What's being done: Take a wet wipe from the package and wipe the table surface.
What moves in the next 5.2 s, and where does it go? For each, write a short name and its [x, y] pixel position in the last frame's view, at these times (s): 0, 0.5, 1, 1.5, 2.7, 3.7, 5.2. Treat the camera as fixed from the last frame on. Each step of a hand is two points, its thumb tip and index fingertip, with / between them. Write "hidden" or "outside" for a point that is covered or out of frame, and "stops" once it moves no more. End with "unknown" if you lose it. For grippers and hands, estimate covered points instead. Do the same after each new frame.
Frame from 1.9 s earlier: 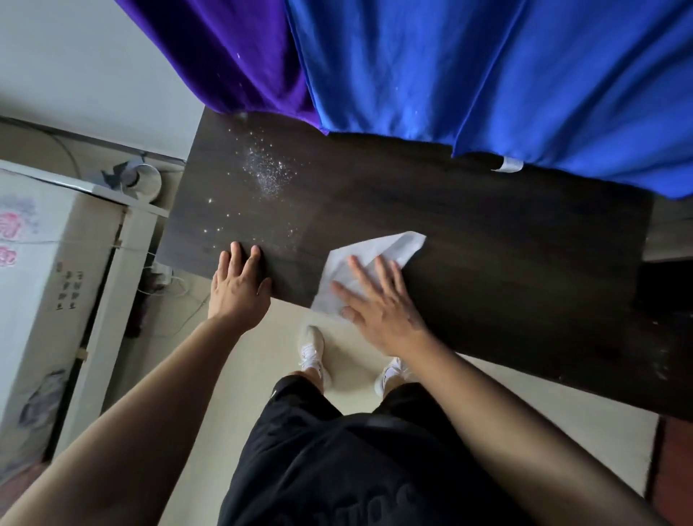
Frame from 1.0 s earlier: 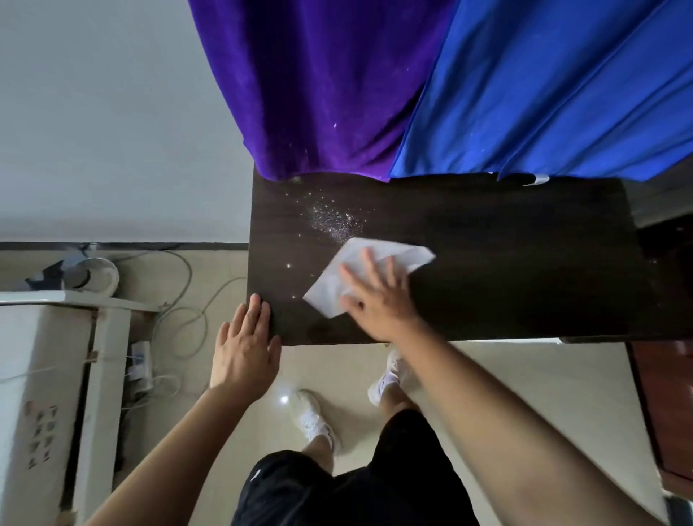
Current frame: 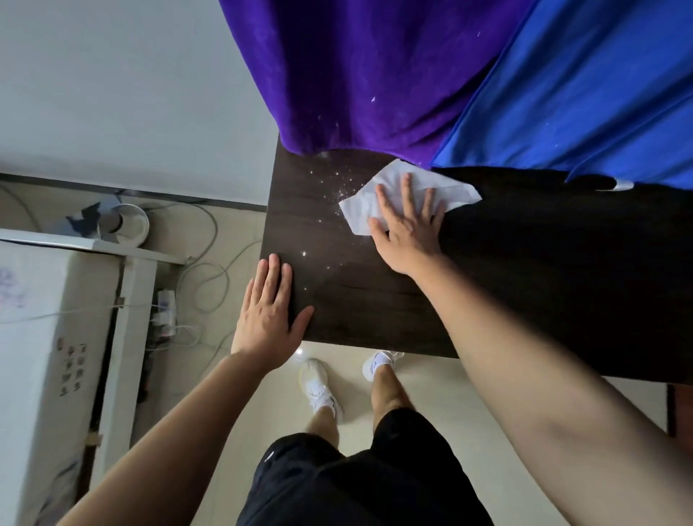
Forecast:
white wet wipe: [403, 195] [388, 209] [344, 225] [314, 168] [334, 207] [321, 190] [515, 316]
left hand: [308, 305]/[281, 263] [308, 305]/[281, 264] [301, 290]/[281, 264] [299, 282]/[281, 258] [270, 307]/[250, 272] [269, 307]/[251, 274] [454, 313]/[445, 273]
right hand: [372, 218]/[380, 184] [371, 237]/[366, 201] [335, 258]/[328, 222] [292, 194]/[296, 159] [314, 236]/[317, 197] [296, 221]/[302, 183] [475, 338]/[493, 300]

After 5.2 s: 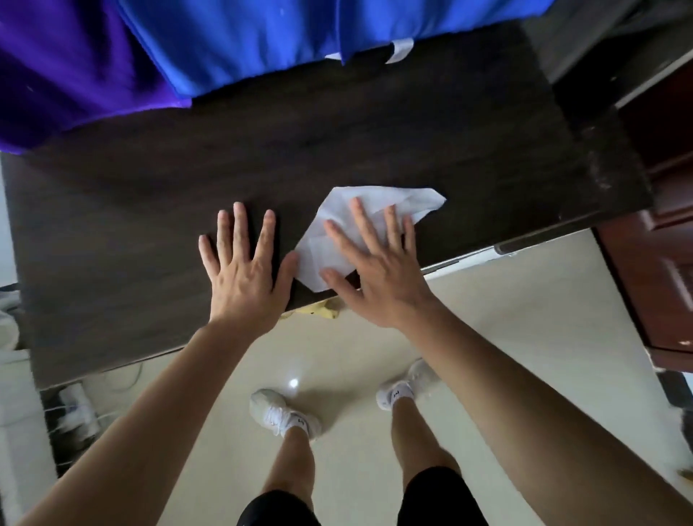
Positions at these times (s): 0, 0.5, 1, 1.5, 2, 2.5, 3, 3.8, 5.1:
white wet wipe: [360, 228] [562, 190] [536, 129] [551, 152] outside outside outside outside outside
left hand: [290, 253]/[266, 214] [501, 192]/[475, 157] [500, 194]/[476, 156] [499, 196]/[474, 156] [588, 173]/[542, 149] [596, 158]/[566, 120] [586, 164]/[561, 126] [588, 168]/[564, 123] [586, 171]/[562, 126]
right hand: [327, 270]/[332, 222] [554, 220]/[555, 180] [523, 158]/[529, 117] [559, 173]/[543, 152] outside outside outside outside [689, 9]/outside

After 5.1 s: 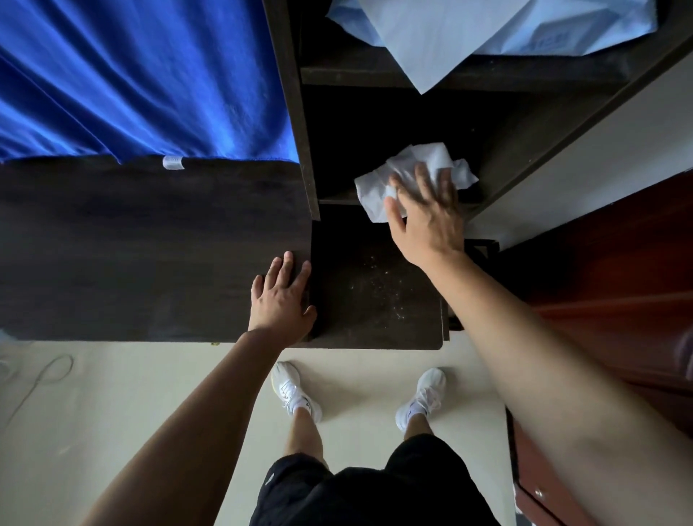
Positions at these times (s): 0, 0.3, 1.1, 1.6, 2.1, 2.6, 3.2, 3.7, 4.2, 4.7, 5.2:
white wet wipe: [412, 178] [377, 157] [414, 299] [388, 267] [418, 296] [389, 260] [345, 245] [355, 240] [422, 296] [370, 269] [390, 277]
left hand: [313, 303]/[305, 259] [312, 305]/[305, 260] [364, 346]/[352, 314] [352, 339]/[345, 313] [351, 339]/[345, 313] [349, 339]/[342, 314] [348, 343]/[343, 316] [348, 342]/[343, 315] [350, 341]/[345, 315] [349, 345]/[340, 322] [329, 376]/[314, 343]
right hand: [393, 200]/[399, 176] [343, 182]/[350, 155] [406, 327]/[405, 304] [365, 293]/[365, 265] [402, 319]/[406, 294] [369, 287]/[371, 263] [328, 274]/[323, 251] [333, 265]/[329, 241] [405, 317]/[408, 291] [356, 300]/[349, 276] [372, 307]/[369, 280]

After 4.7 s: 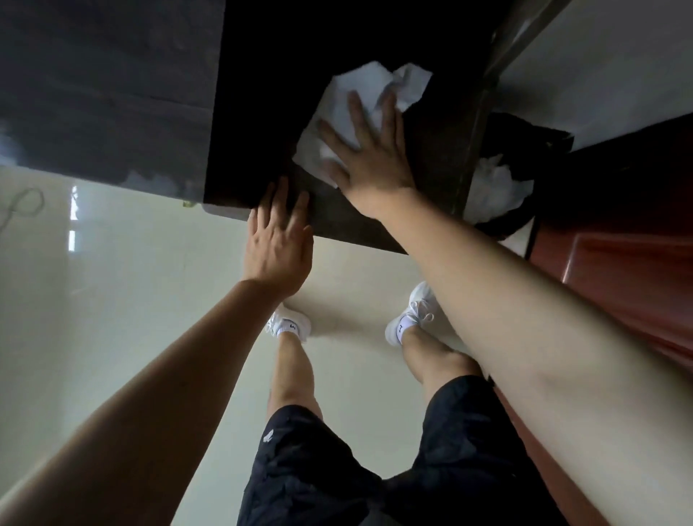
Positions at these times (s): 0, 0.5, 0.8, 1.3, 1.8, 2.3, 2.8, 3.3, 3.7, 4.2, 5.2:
white wet wipe: [357, 114] [403, 128] [331, 148] [337, 167] [453, 183] [434, 199] [334, 171] [307, 177] [429, 175] [423, 184] [485, 189]
left hand: [305, 229]/[299, 194] [273, 265]/[256, 218] [266, 275]/[256, 220] [260, 278]/[256, 220] [266, 275]/[257, 218] [267, 275]/[257, 219] [229, 275]/[218, 221] [215, 267]/[203, 215] [262, 268]/[258, 217] [323, 255]/[328, 207] [477, 207]/[470, 156]
right hand: [325, 163]/[322, 122] [349, 180]/[354, 136] [285, 213]/[275, 179] [291, 220]/[277, 190] [413, 220]/[415, 189] [393, 242]/[391, 212] [314, 232]/[280, 213] [263, 234]/[239, 198] [364, 226]/[375, 185] [395, 232]/[402, 203] [547, 206]/[589, 171]

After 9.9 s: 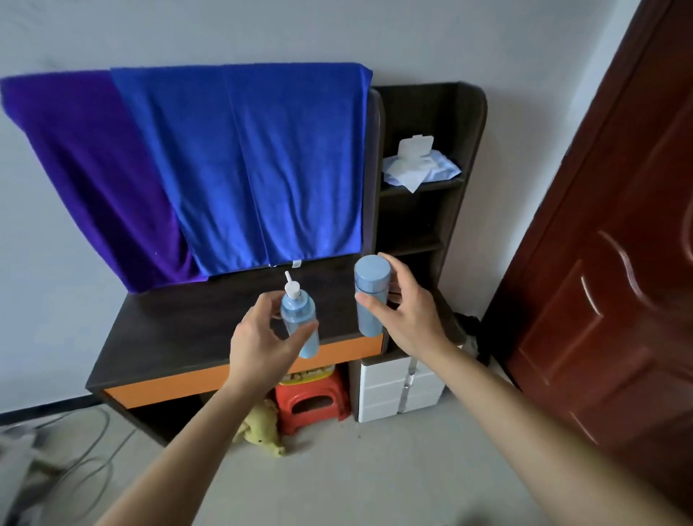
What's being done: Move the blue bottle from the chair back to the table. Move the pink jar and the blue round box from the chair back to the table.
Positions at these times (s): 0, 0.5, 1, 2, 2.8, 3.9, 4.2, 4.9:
blue bottle with white pump: [300, 320] [303, 260] [316, 245] [321, 252] [321, 252] hidden hidden hidden
blue cylindrical bottle with flat cap: [371, 294] [351, 250] [344, 240] [337, 247] [337, 247] hidden hidden hidden
left hand: [313, 325]/[293, 303] [312, 265]/[297, 250] [324, 248]/[312, 239] [304, 210]/[301, 195] [473, 313]/[503, 267] unknown
right hand: [359, 293]/[379, 254] [340, 245]/[353, 225] [336, 243]/[348, 231] [341, 207]/[349, 186] [559, 390]/[626, 369] unknown

